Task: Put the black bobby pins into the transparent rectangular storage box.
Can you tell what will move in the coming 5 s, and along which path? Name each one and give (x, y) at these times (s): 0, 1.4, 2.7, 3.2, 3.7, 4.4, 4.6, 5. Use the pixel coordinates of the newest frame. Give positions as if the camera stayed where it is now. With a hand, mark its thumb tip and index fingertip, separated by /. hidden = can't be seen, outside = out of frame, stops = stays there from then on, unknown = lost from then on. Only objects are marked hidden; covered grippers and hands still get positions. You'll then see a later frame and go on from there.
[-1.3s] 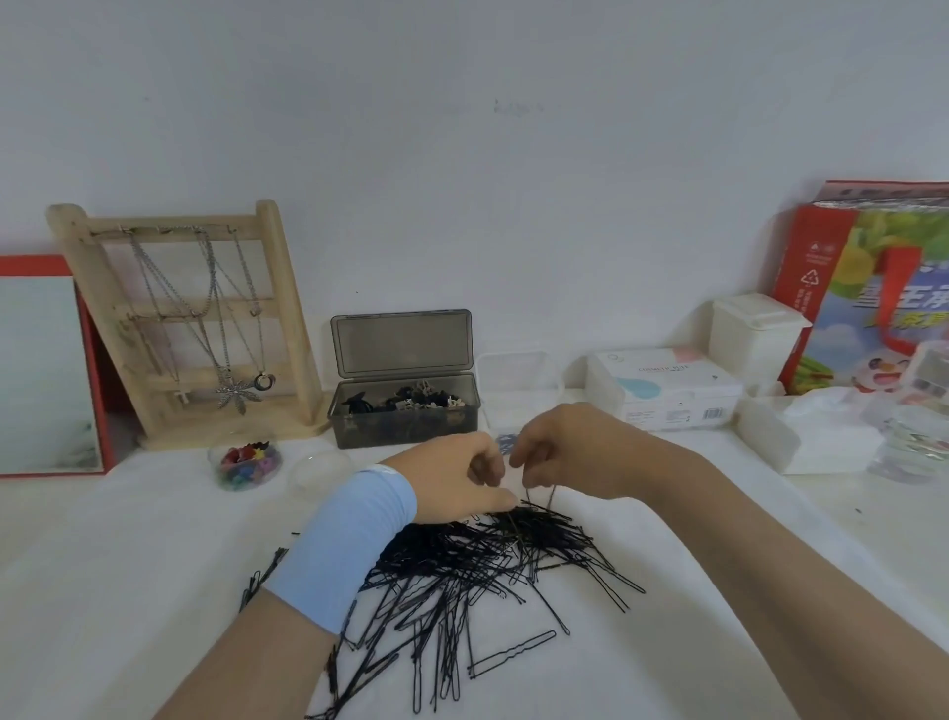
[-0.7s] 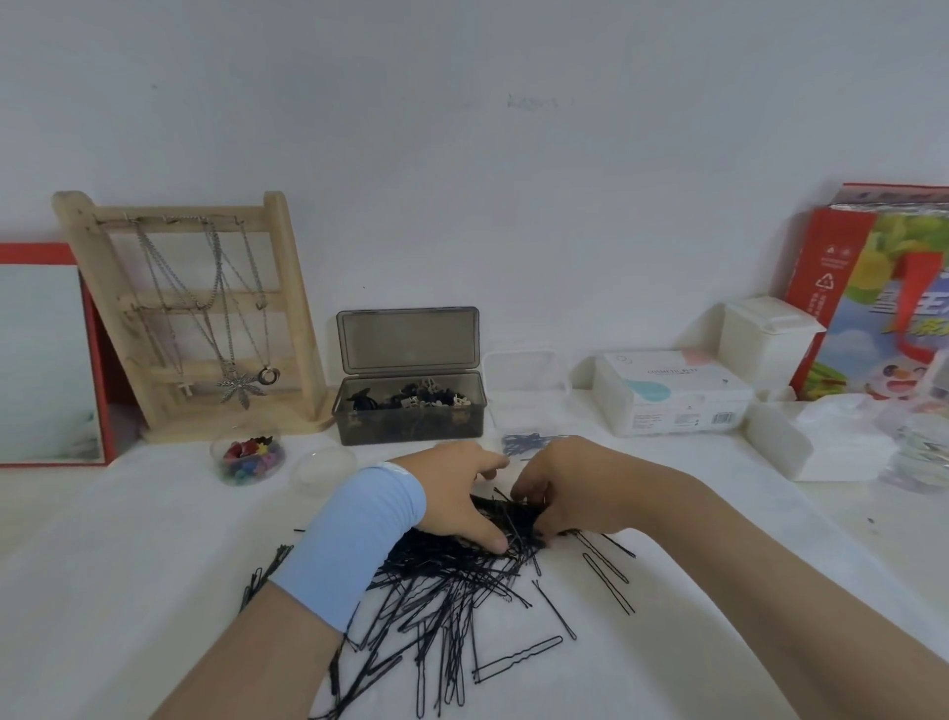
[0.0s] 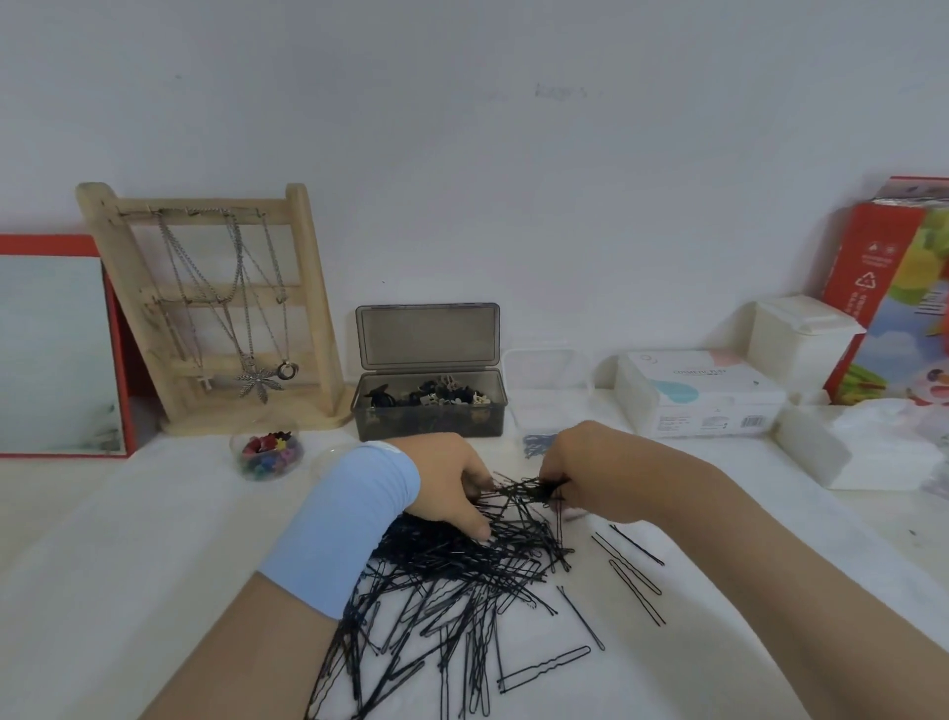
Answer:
bunch of black bobby pins: (543, 490) (517, 453) (539, 408) (551, 433) (558, 431) stops
left hand: (501, 527)/(495, 474) (508, 410)/(527, 384) (517, 389)/(536, 376) (526, 405)/(536, 379) (558, 431)/(556, 415) (548, 516)/(553, 517) (527, 497)/(521, 470) (525, 561)/(524, 508)
right hand: (553, 489)/(555, 495) (517, 459)/(496, 473) (538, 419)/(523, 435) (561, 421)/(534, 400) (585, 396)/(561, 410) (580, 534)/(567, 525) (524, 512)/(515, 490) (558, 600)/(563, 536)

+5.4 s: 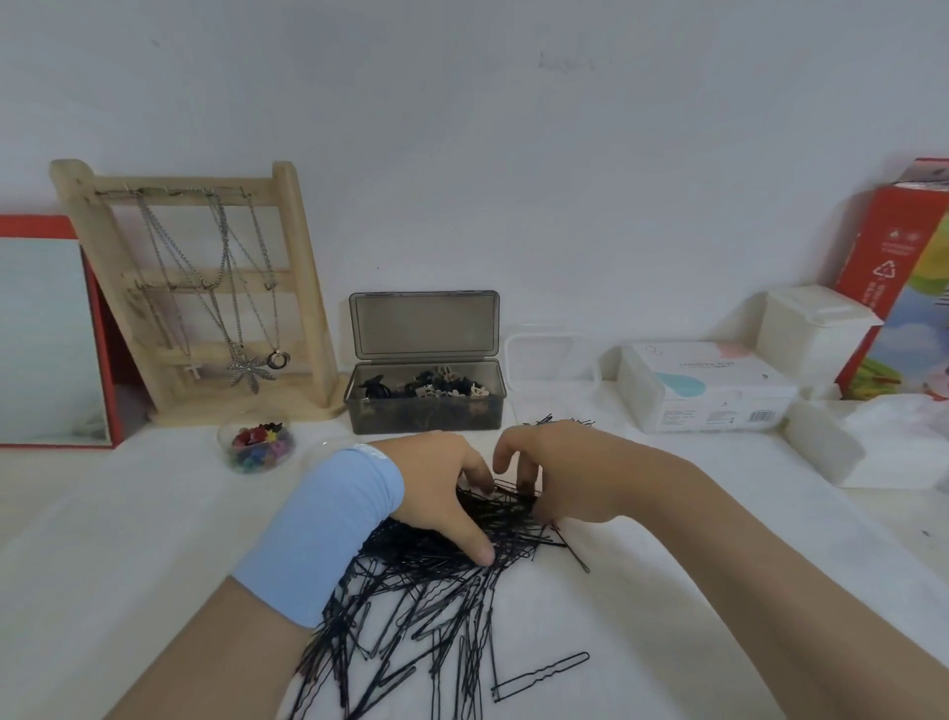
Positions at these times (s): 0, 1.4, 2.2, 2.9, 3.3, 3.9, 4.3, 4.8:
bunch of black bobby pins: (507, 512) (516, 477) (519, 434) (511, 450) (518, 456) (525, 436) (567, 357) (549, 393)
left hand: (497, 552)/(495, 483) (466, 507)/(480, 472) (516, 456)/(486, 424) (497, 389)/(509, 383) (492, 399)/(504, 400) (509, 373)/(531, 361) (487, 352)/(540, 417) (512, 313)/(530, 314)
right hand: (535, 511)/(493, 466) (523, 481)/(519, 491) (521, 450)/(502, 452) (494, 458)/(479, 463) (501, 467)/(489, 470) (498, 429)/(504, 431) (553, 352)/(553, 345) (531, 393)/(522, 392)

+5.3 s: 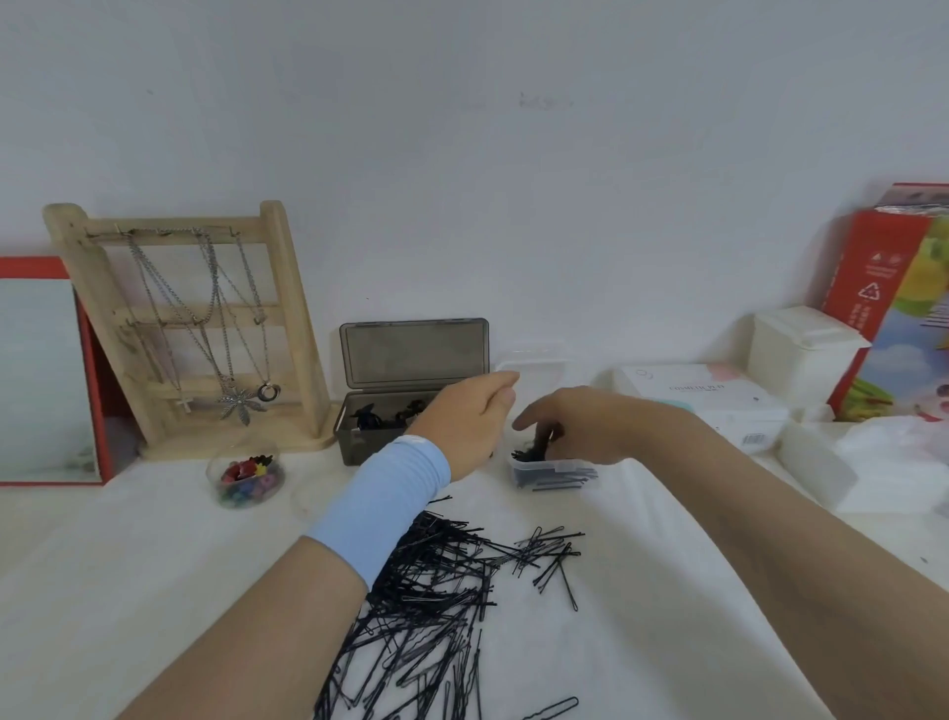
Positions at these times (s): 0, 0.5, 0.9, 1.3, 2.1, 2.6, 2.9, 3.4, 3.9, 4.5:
bunch of black bobby pins: hidden hidden (433, 535) (418, 531) (428, 526) (431, 516) (446, 478) (440, 472) (443, 477) (435, 472)
left hand: (509, 387)/(519, 371) (529, 462)/(538, 447) (432, 493)/(443, 476) (406, 551)/(418, 508) (414, 521)/(421, 487) (417, 508)/(428, 483) (388, 477)/(415, 478) (417, 453)/(419, 441) (415, 411)/(415, 397) (416, 426)/(429, 411)
right hand: (551, 444)/(516, 430) (572, 437)/(535, 450) (456, 491)/(442, 480) (429, 542)/(419, 515) (438, 540)/(435, 518) (446, 518)/(450, 510) (443, 492)/(451, 500) (437, 471)/(417, 485) (433, 478)/(419, 488) (422, 471)/(399, 472)

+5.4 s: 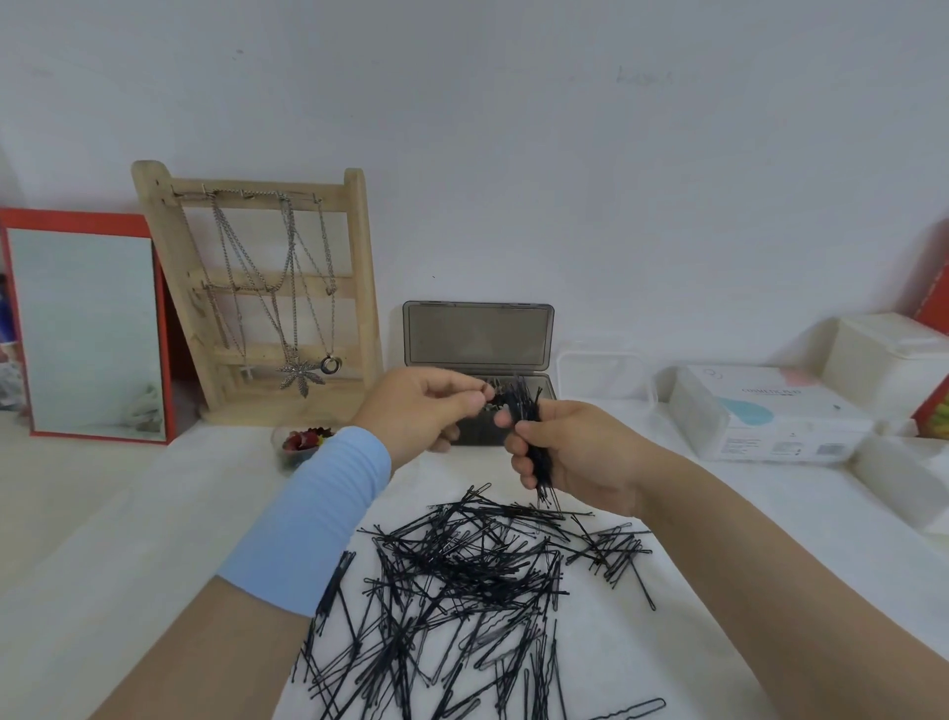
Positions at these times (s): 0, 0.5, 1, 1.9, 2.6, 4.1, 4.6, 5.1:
bunch of black bobby pins: (532, 441) (521, 456) (525, 468) (537, 453) (543, 449) (590, 437) (608, 448) (605, 446)
left hand: (483, 397)/(493, 392) (514, 391)/(503, 377) (500, 413)/(539, 398) (515, 397)/(538, 378) (513, 354)/(532, 349) (568, 381)/(582, 367) (611, 449)/(599, 444) (602, 444)/(606, 422)
right hand: (514, 430)/(494, 427) (494, 451)/(493, 461) (498, 466)/(480, 475) (504, 446)/(500, 456) (513, 422)/(512, 427) (610, 442)/(580, 417) (643, 437)/(614, 448) (632, 425)/(613, 434)

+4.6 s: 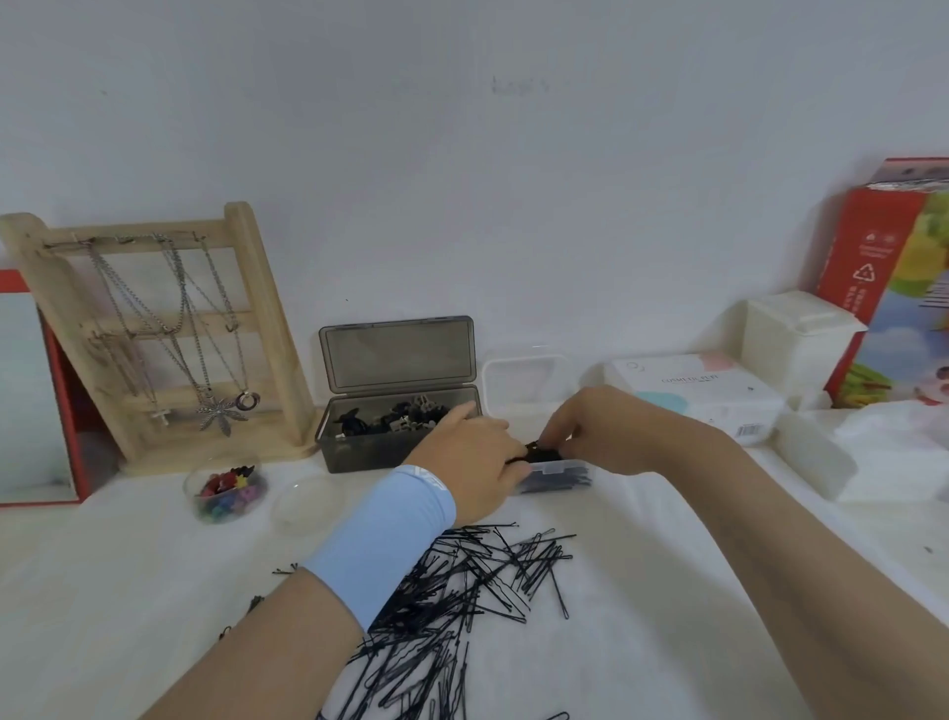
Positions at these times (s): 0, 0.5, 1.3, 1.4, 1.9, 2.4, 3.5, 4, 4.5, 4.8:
bunch of black bobby pins: (534, 558) (534, 558) (502, 542) (500, 547) (510, 542) (501, 541) (486, 526) (546, 401) (544, 446) (544, 446)
left hand: (529, 456)/(525, 451) (517, 454)/(524, 430) (508, 563)/(511, 531) (489, 550)/(498, 536) (495, 546)/(496, 522) (498, 558)/(501, 511) (486, 533)/(498, 524) (542, 411)/(549, 412) (502, 420)/(519, 405) (533, 434)/(535, 440)
right hand: (562, 440)/(535, 454) (542, 431)/(525, 442) (513, 573)/(516, 531) (511, 582)/(495, 518) (553, 559)/(555, 526) (561, 544)/(571, 538) (493, 526)/(502, 523) (560, 401)/(553, 412) (614, 406)/(588, 417) (634, 461)/(613, 453)

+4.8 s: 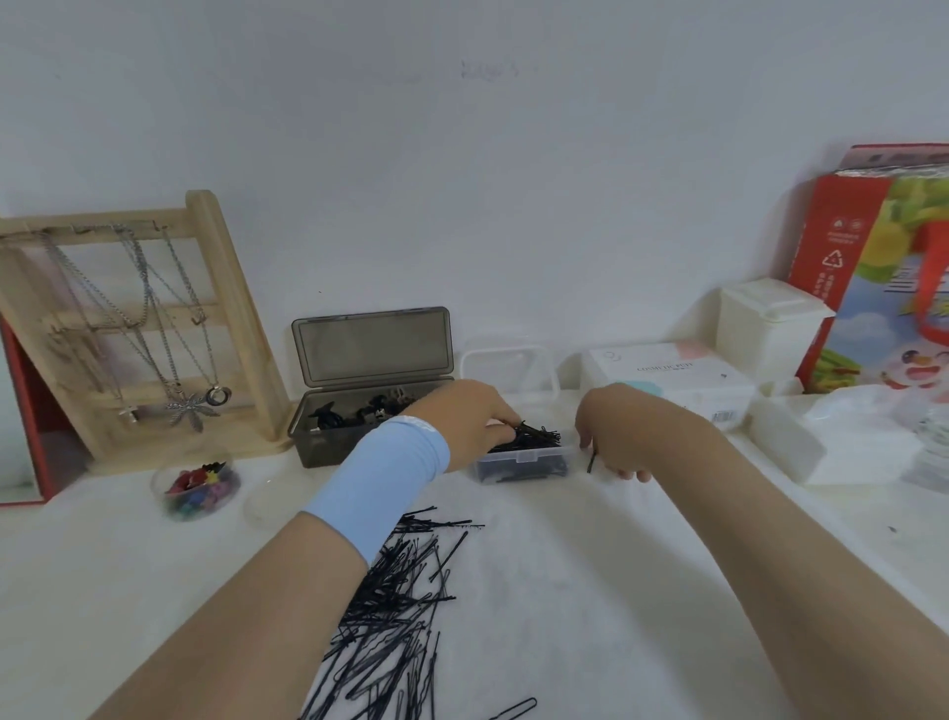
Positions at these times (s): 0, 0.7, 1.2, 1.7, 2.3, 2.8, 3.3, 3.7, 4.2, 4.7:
pile of black bobby pins: (389, 597) (389, 597) (389, 597) (353, 635) (359, 616) (360, 607) stops
single black bobby pin: hidden hidden (440, 455) (440, 455) (440, 455) (440, 455) (428, 482) (429, 527) hidden hidden
small bunch of black bobby pins: hidden hidden hidden hidden hidden hidden (464, 543) (461, 540) (465, 505) hidden
left hand: (508, 424)/(511, 430) (505, 429)/(511, 416) (432, 520)/(436, 468) (404, 650)/(415, 507) (412, 597)/(403, 510) (404, 484)/(422, 486) (418, 479)/(430, 478) (422, 534)/(426, 518) (406, 526)/(422, 512) (399, 554)/(407, 530)
right hand: (609, 449)/(589, 442) (545, 417)/(546, 437) (448, 608)/(427, 497) (441, 684)/(380, 500) (430, 579)/(412, 544) (455, 488)/(452, 491) (469, 497)/(451, 493) (469, 548)/(450, 525) (489, 495)/(471, 507) (389, 598)/(427, 562)

